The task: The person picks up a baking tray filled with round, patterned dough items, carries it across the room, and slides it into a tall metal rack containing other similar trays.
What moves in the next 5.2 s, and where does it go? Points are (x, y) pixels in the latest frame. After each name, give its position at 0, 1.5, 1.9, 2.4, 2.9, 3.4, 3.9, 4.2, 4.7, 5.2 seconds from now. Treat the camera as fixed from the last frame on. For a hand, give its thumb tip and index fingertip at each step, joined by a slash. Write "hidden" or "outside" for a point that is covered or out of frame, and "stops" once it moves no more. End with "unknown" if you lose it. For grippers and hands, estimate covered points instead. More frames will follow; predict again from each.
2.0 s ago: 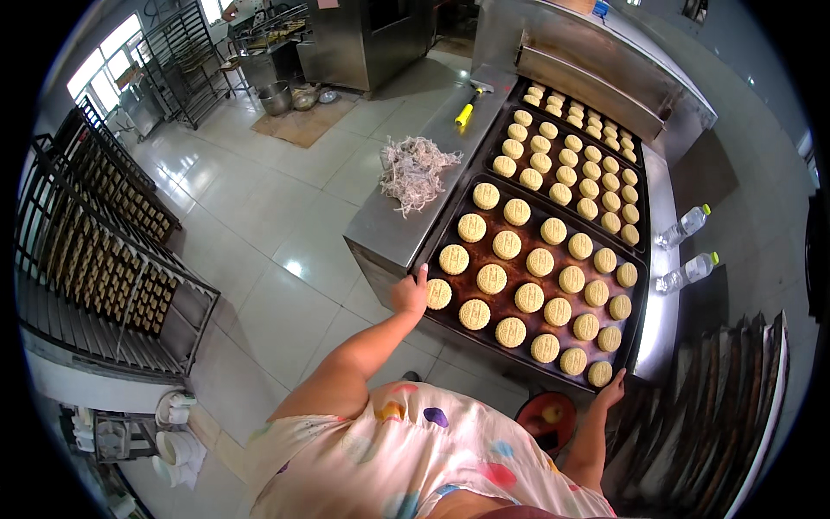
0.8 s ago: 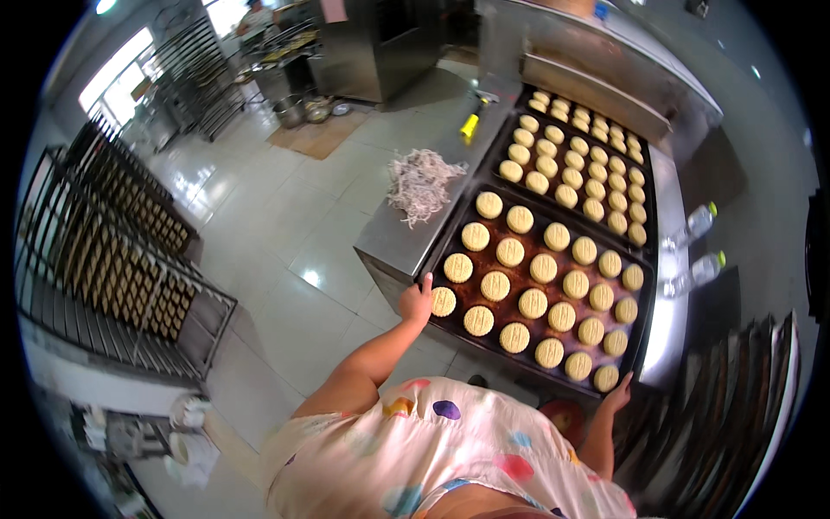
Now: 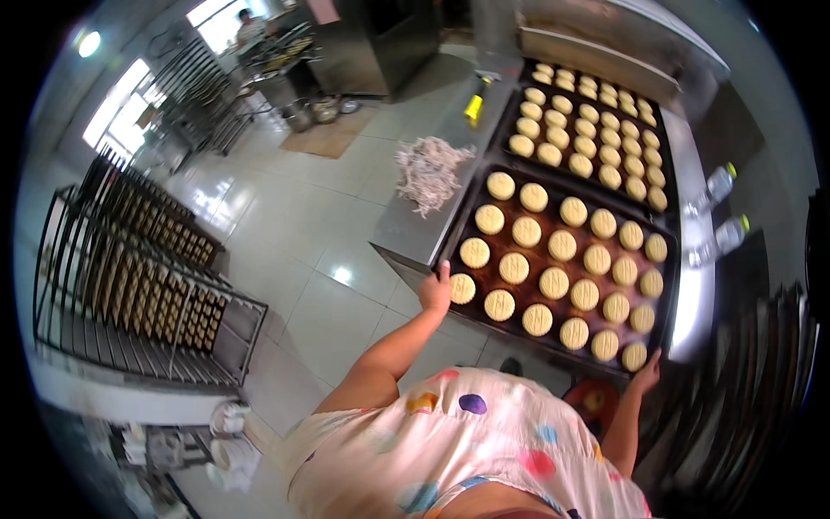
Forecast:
dark baking tray of round patterned pastries: (560, 269) (573, 252) (578, 243) (575, 241) (562, 235) stops
left hand: (446, 262)/(441, 282) (461, 281)/(464, 284) (466, 273)/(470, 280) (467, 274)/(467, 278) (461, 298)/(466, 293) (355, 369)/(363, 367) (280, 417)/(286, 413) (251, 408)/(257, 404) (203, 419)/(208, 417) (116, 411)/(120, 409)
right hand: (659, 348)/(650, 352) (624, 340)/(623, 341) (626, 329)/(625, 331) (627, 328)/(626, 330) (548, 327)/(537, 321) (453, 347)/(446, 345) (324, 361)/(326, 363) (278, 345)/(280, 348) (187, 311)/(188, 313) (156, 281)/(156, 279)

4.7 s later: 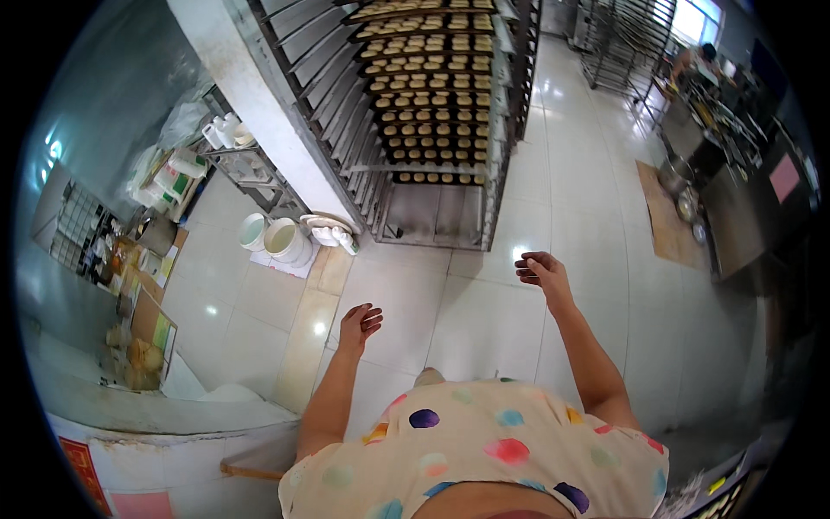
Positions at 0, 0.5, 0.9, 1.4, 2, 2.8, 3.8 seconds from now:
tall wheeled metal tray rack: (409, 110) (409, 110) (403, 38) (458, 14) (486, 25) (480, 32) (496, 56)
left hand: (366, 307)/(371, 306) (283, 122)/(290, 122) (271, 83)/(295, 81) (280, 76)/(297, 80) (364, 34)/(371, 43) (557, 68)/(564, 51) (337, 101)/(350, 111)
right hand: (532, 261)/(525, 257) (536, 155)/(536, 151) (523, 134)/(534, 124) (549, 147)/(554, 143) (535, 134)/(540, 136) (537, 96)/(563, 76) (457, 29)/(476, 20)

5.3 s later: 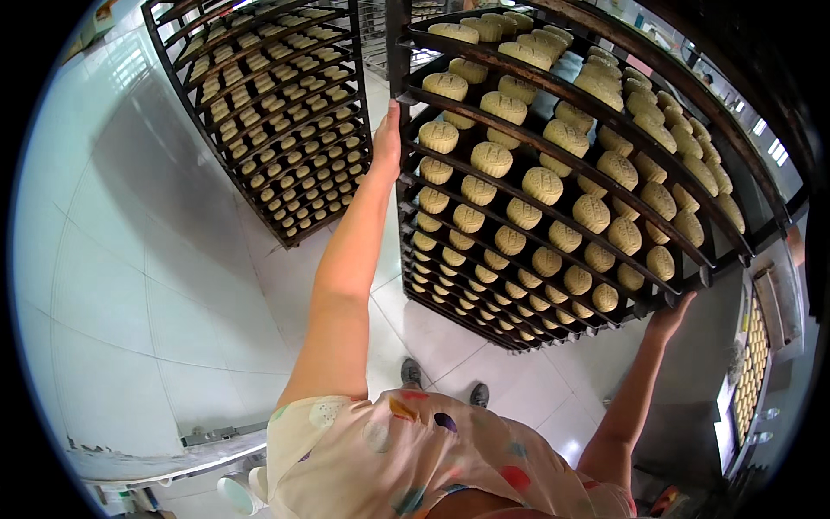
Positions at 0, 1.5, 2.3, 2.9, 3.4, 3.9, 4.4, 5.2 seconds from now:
tall wheeled metal tray rack: (558, 182) (404, 197) (450, 222) (403, 231) (415, 230) (447, 199) (406, 231) (424, 231)
left hand: (390, 103)/(395, 110) (268, 414)/(258, 373) (258, 485)/(241, 442) (274, 474)/(256, 440) (245, 454)/(231, 425) (247, 462)/(230, 412) (258, 469)/(241, 423) (239, 446)/(239, 396)
right hand: (693, 296)/(687, 281) (724, 281)/(713, 249) (689, 252)/(669, 235) (685, 232)/(663, 213) (689, 250)/(668, 225) (695, 282)/(676, 255) (685, 242)/(665, 221) (689, 253)/(664, 238)

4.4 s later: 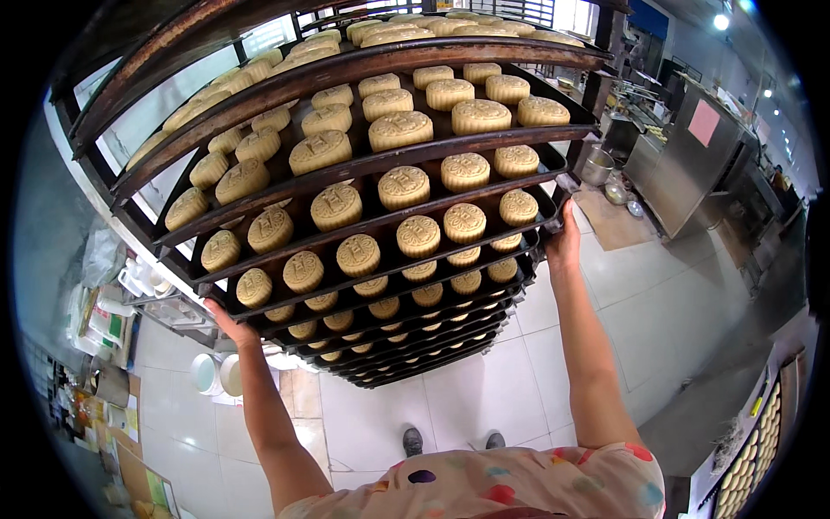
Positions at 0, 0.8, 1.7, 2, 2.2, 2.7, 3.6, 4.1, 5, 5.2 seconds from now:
tall wheeled metal tray rack: (363, 195) (372, 194) (369, 208) (366, 250) stops
dark baking tray of round patterned pastries: hidden hidden hidden hidden (398, 307) (404, 297) (441, 403) (587, 495) outside outside
left hand: (203, 303)/(213, 284) (200, 298)/(222, 282) (207, 292)/(220, 274) (231, 317)/(239, 305) (287, 358)/(294, 354) (318, 324)/(320, 316) (279, 404)/(297, 396) (478, 455)/(477, 445) (682, 471)/(670, 477) (683, 475)/(669, 472)
right hand: (570, 204)/(554, 199) (568, 204)/(549, 206) (573, 208)/(553, 210) (548, 295)/(543, 291) (517, 308)/(508, 308) (489, 282)/(487, 280) (537, 458)/(537, 445) outside unknown

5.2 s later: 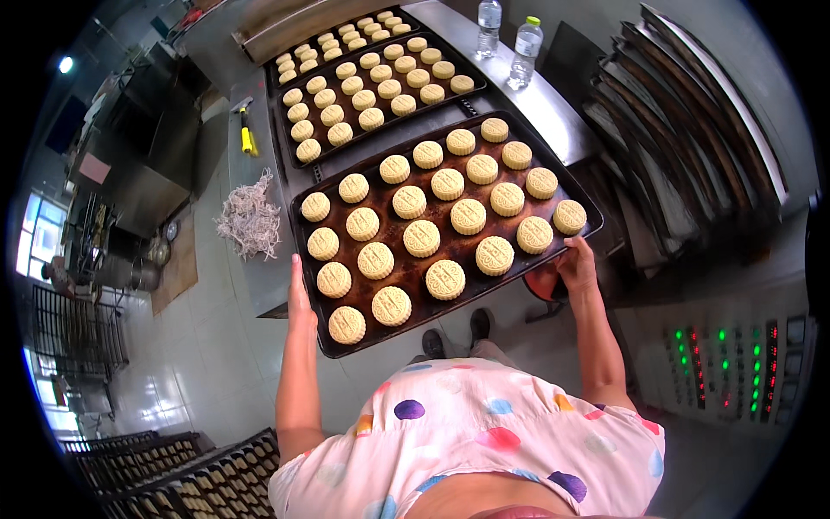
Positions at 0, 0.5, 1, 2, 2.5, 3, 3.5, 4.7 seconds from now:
dark baking tray of round patterned pastries: (438, 227) (433, 217) (425, 220) (431, 227) (428, 219) (431, 215) (431, 218) (425, 206)
left hand: (295, 256)/(311, 255) (307, 260)/(314, 276) (284, 181)/(285, 192) (283, 169)/(280, 178) (326, 304)/(323, 300) (312, 313)/(326, 314) (327, 332)/(355, 339) (370, 377)/(375, 380)
right hand: (568, 240)/(563, 230) (561, 249)/(554, 242) (566, 256)/(559, 246) (571, 253)/(565, 241) (574, 255)/(566, 244) (568, 245)/(555, 231) (559, 250)/(555, 254) (546, 244)/(546, 247)

